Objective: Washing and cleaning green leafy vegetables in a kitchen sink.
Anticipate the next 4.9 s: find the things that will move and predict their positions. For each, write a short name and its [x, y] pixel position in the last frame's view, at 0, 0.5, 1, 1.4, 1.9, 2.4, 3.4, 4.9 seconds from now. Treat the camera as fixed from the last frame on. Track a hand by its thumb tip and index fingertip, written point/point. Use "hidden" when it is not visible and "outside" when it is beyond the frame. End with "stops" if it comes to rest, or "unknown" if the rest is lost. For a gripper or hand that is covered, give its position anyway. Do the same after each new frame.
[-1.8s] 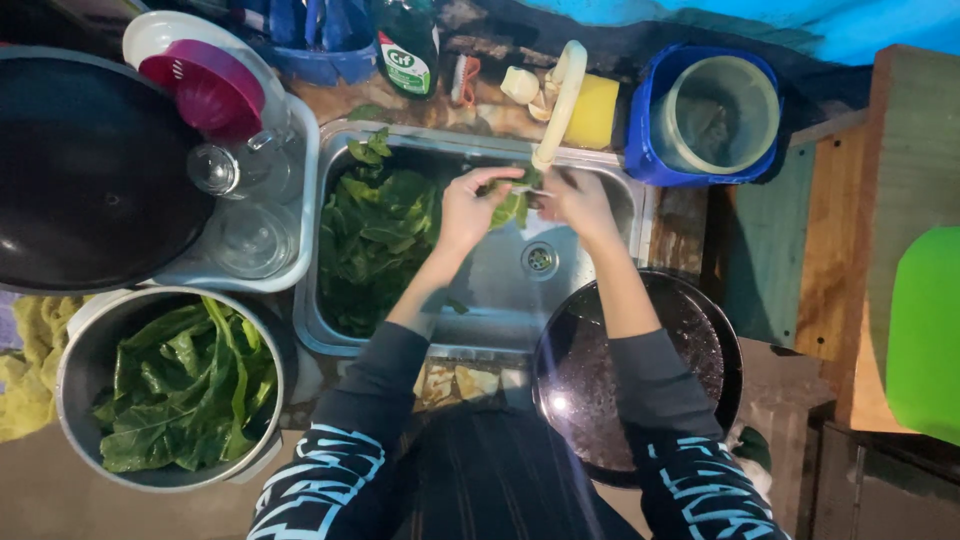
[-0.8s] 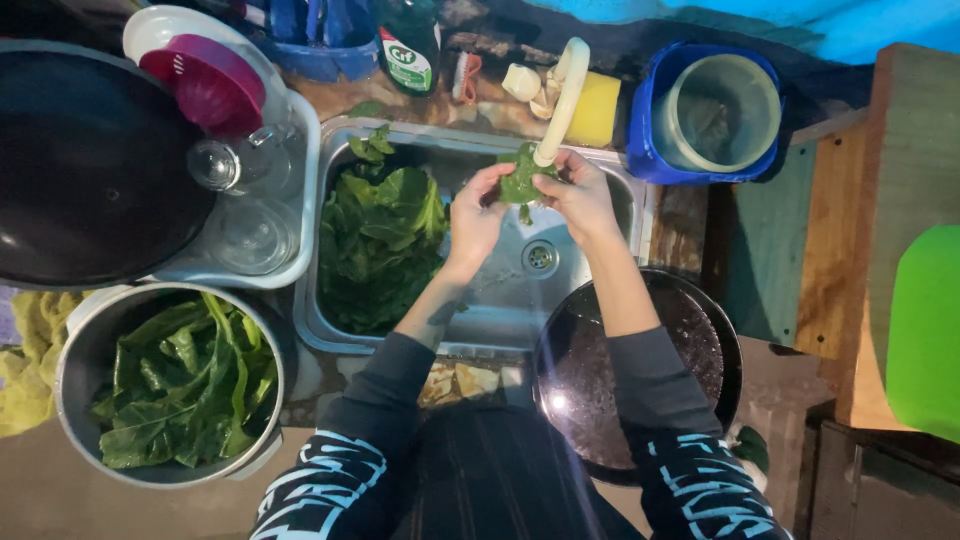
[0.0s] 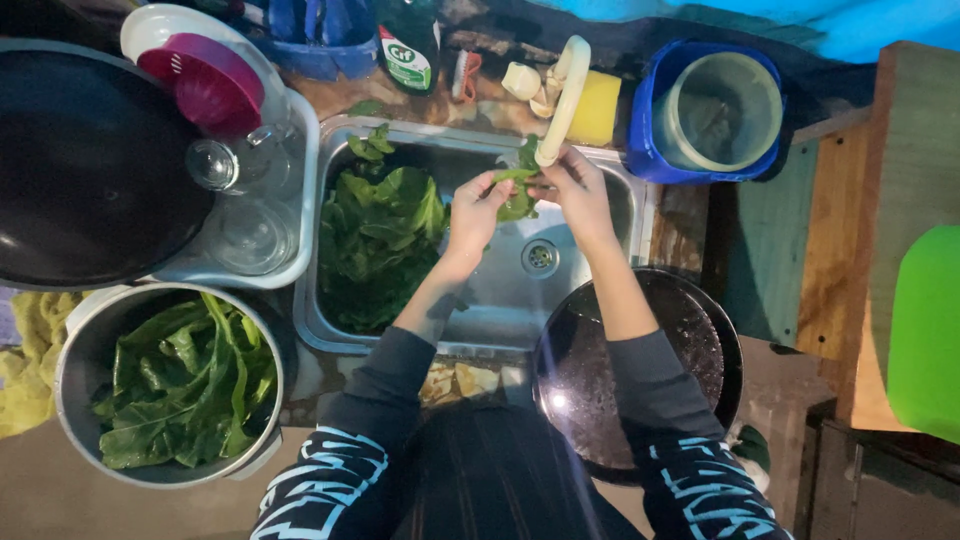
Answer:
broad green chard leaf: [519, 185] [496, 199] [347, 223] [72, 370] [185, 360] stops
long narrow green chard leaf: hidden hidden hidden hidden [446, 256] [503, 220] [509, 207] [529, 204]
left hand: [509, 181]/[515, 178] [501, 186]/[469, 144] [292, 281]/[269, 251] outside [207, 351]/[126, 326] [274, 283]/[261, 274] [491, 174]/[497, 180] [535, 132]/[541, 135]
right hand: [546, 159]/[538, 151] [520, 209]/[520, 195] [467, 221]/[467, 209] [458, 267]/[459, 268] [458, 219]/[460, 215] [527, 152]/[525, 153] [536, 188]/[539, 171] [549, 138]/[558, 138]

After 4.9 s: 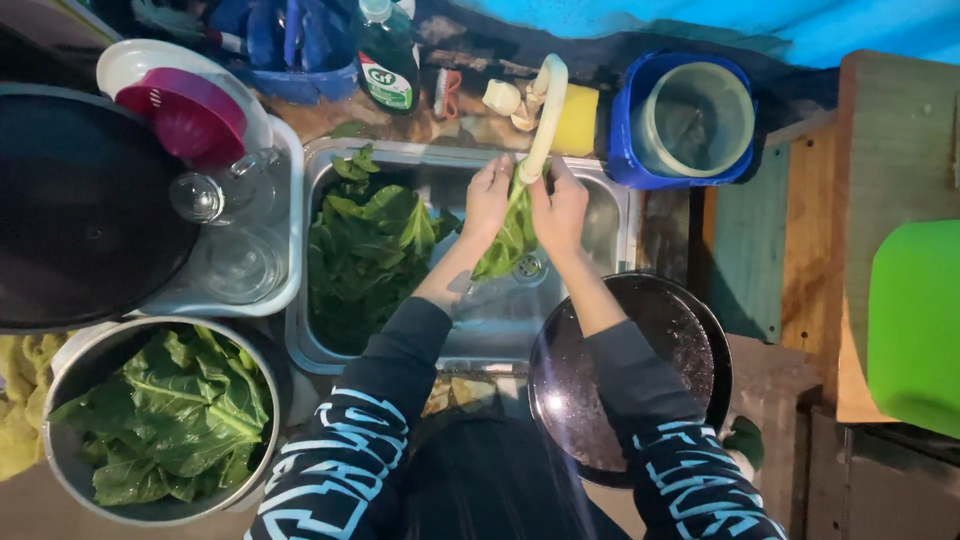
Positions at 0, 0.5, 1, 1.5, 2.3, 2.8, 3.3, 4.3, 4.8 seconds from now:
long narrow green chard leaf: [510, 234] [517, 218] [521, 213] [496, 212] [506, 220] [243, 342] [142, 479] [190, 457] [190, 457]
left hand: [513, 164]/[519, 166] [516, 193]/[515, 185] [480, 229]/[485, 220] [434, 252]/[433, 234] [436, 285]/[436, 261] [415, 355]/[417, 337] [422, 351]/[419, 348] [425, 357]/[419, 352] [421, 348]/[415, 350]
right hand: [526, 173]/[535, 171] [541, 170]/[541, 174] [560, 147]/[564, 155] [557, 176]/[554, 164] [542, 202]/[541, 184] [297, 312]/[289, 280] [169, 435]/[132, 432] [286, 320]/[276, 309] [379, 250]/[378, 206]

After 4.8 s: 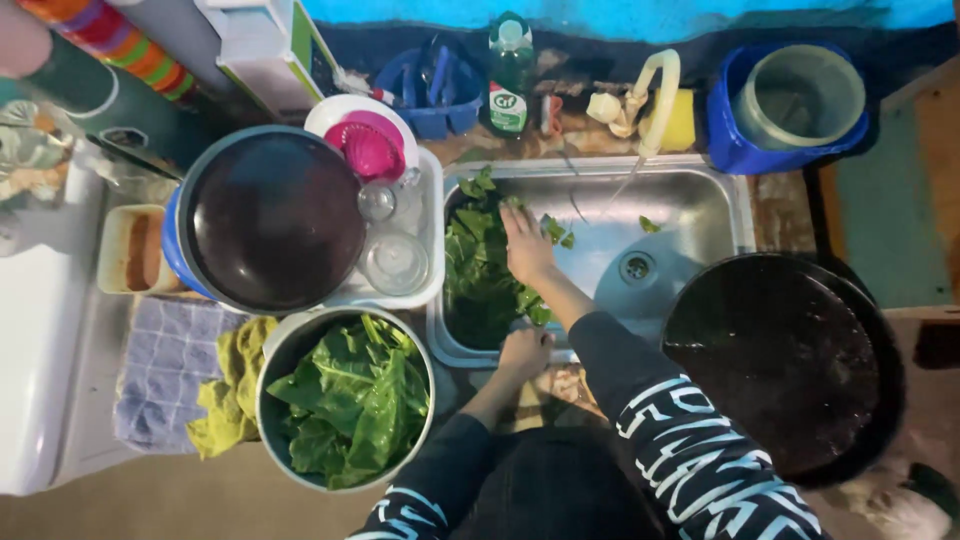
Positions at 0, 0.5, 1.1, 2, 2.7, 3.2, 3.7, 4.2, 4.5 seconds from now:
large green chard leaf with thick stalk: [483, 243] [500, 242] [540, 208] [603, 239] [656, 227] [619, 216] [599, 210] [647, 220] [646, 198]
left hand: [553, 336]/[545, 341] [549, 339]/[544, 340] [551, 339]/[543, 341] [536, 286]/[534, 284] [623, 263]/[607, 242] [564, 205]/[561, 205] [531, 222]/[538, 225] [596, 218]/[589, 197] [594, 209]/[596, 202]
right hand: [511, 247]/[510, 206] [508, 254]/[515, 247] [573, 200]/[573, 193] [635, 207]/[634, 204] [601, 210]/[595, 200] [587, 207]/[583, 197] [621, 212]/[610, 190] [613, 198]/[621, 187] [623, 199]/[622, 175]

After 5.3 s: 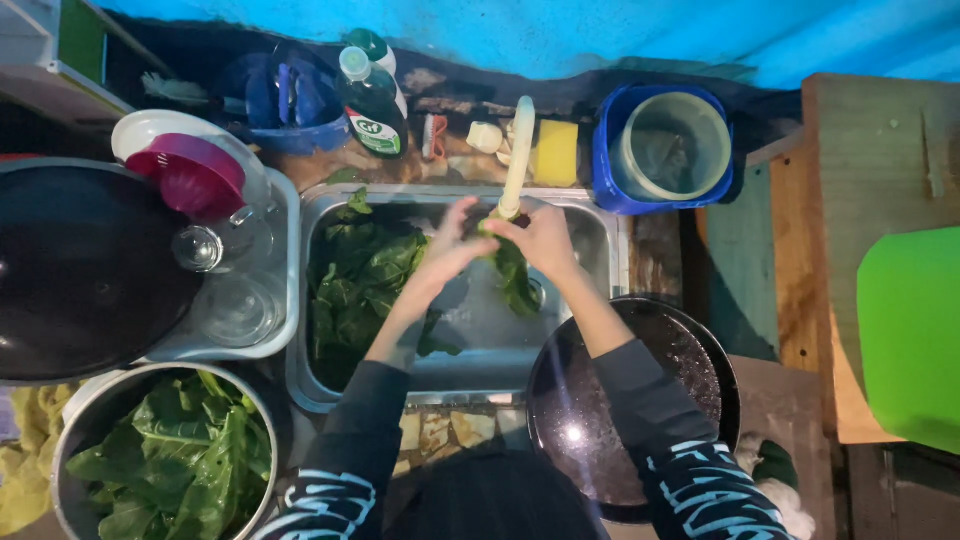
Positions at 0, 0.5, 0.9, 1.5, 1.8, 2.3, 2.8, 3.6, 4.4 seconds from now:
large green chard leaf with thick stalk: [509, 262] [507, 251] [480, 224] [460, 222] [449, 215] [443, 225] [435, 234] [470, 230] [453, 226]
left hand: [487, 238]/[482, 210] [499, 229]/[504, 222] [458, 205]/[463, 202] [431, 200]/[440, 188] [415, 192]/[424, 178] [393, 194]/[397, 185] [397, 225]/[400, 216] [448, 222]/[451, 204] [427, 222]/[430, 206]
right hand: [493, 224]/[501, 215] [522, 211]/[530, 193] [510, 237]/[512, 229] [468, 244]/[477, 208] [466, 247]/[469, 219] [492, 252]/[493, 227] [502, 219]/[498, 214] [475, 244]/[476, 213] [482, 237]/[484, 215]

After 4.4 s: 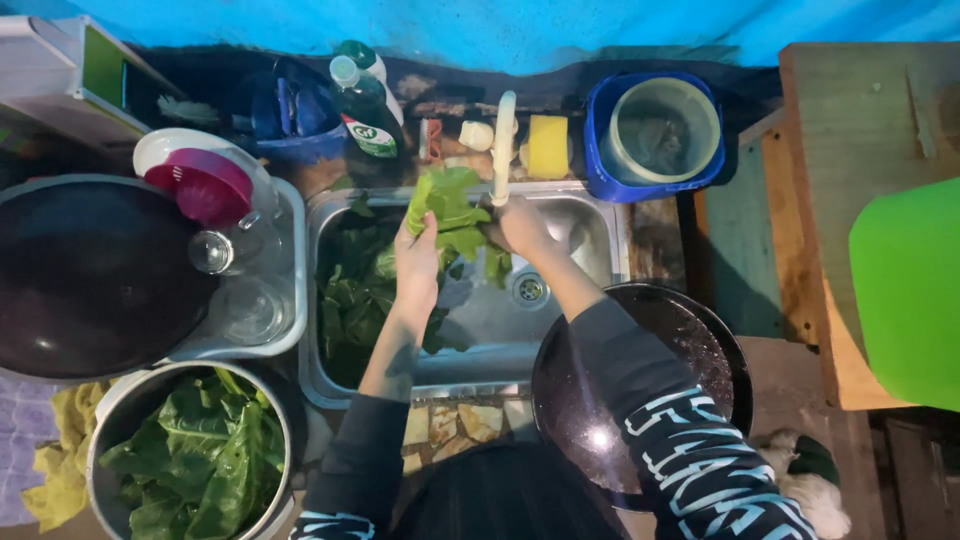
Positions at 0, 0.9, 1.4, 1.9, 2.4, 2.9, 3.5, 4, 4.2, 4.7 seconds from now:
large green chard leaf with thick stalk: [454, 219] [482, 258] [492, 229] [490, 242] [498, 250] [514, 235] [522, 223] [509, 234] [509, 234] [464, 262]
left hand: [429, 214]/[431, 199] [459, 286]/[473, 271] [479, 310]/[498, 296] [468, 226]/[477, 222] [468, 231]/[484, 232] [494, 212]/[503, 213] [512, 199]/[499, 190] [494, 248]/[502, 240] [494, 275]/[500, 267] [422, 311]/[416, 297]
right hand: [483, 229]/[484, 208] [506, 211]/[501, 218] [497, 212]/[493, 212] [499, 211]/[509, 219] [496, 217]/[501, 198] [520, 203]/[516, 193] [525, 180]/[534, 185] [528, 174]/[529, 171] [526, 176]/[526, 170] [496, 243]/[488, 221]

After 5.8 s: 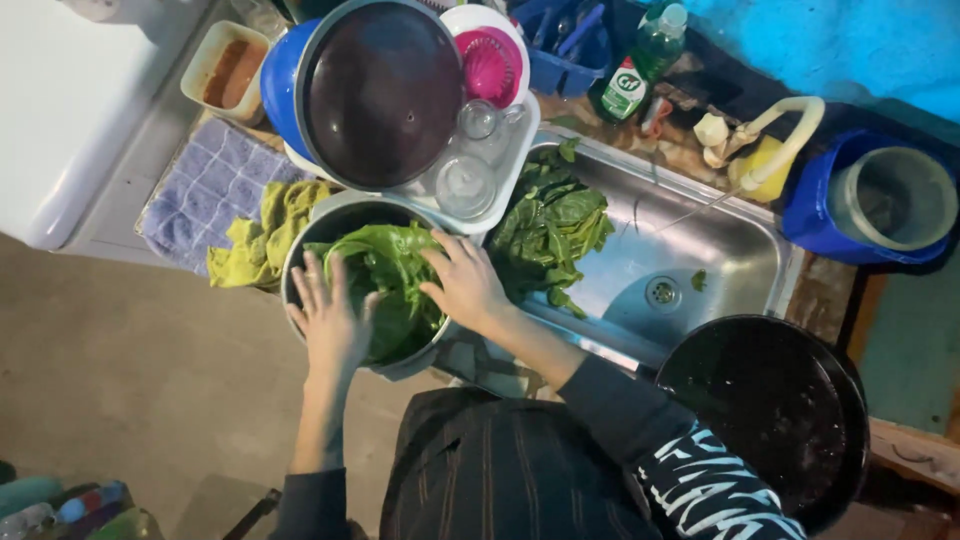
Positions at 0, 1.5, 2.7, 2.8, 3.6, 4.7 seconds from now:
dark green chard leaf with pale rib: hidden [655, 228] [672, 187] [661, 188] [693, 228] [689, 249]
left hand: [375, 298]/[335, 255] [616, 242]/[611, 201] [663, 160]/[662, 146] [664, 157]/[666, 143] [701, 220]/[703, 206] [725, 215]/[714, 222]
right hand: [424, 290]/[420, 242] [691, 224]/[680, 214] [720, 224]/[720, 223] [725, 219]/[719, 219] [729, 216]/[735, 195] [740, 209]/[713, 209]

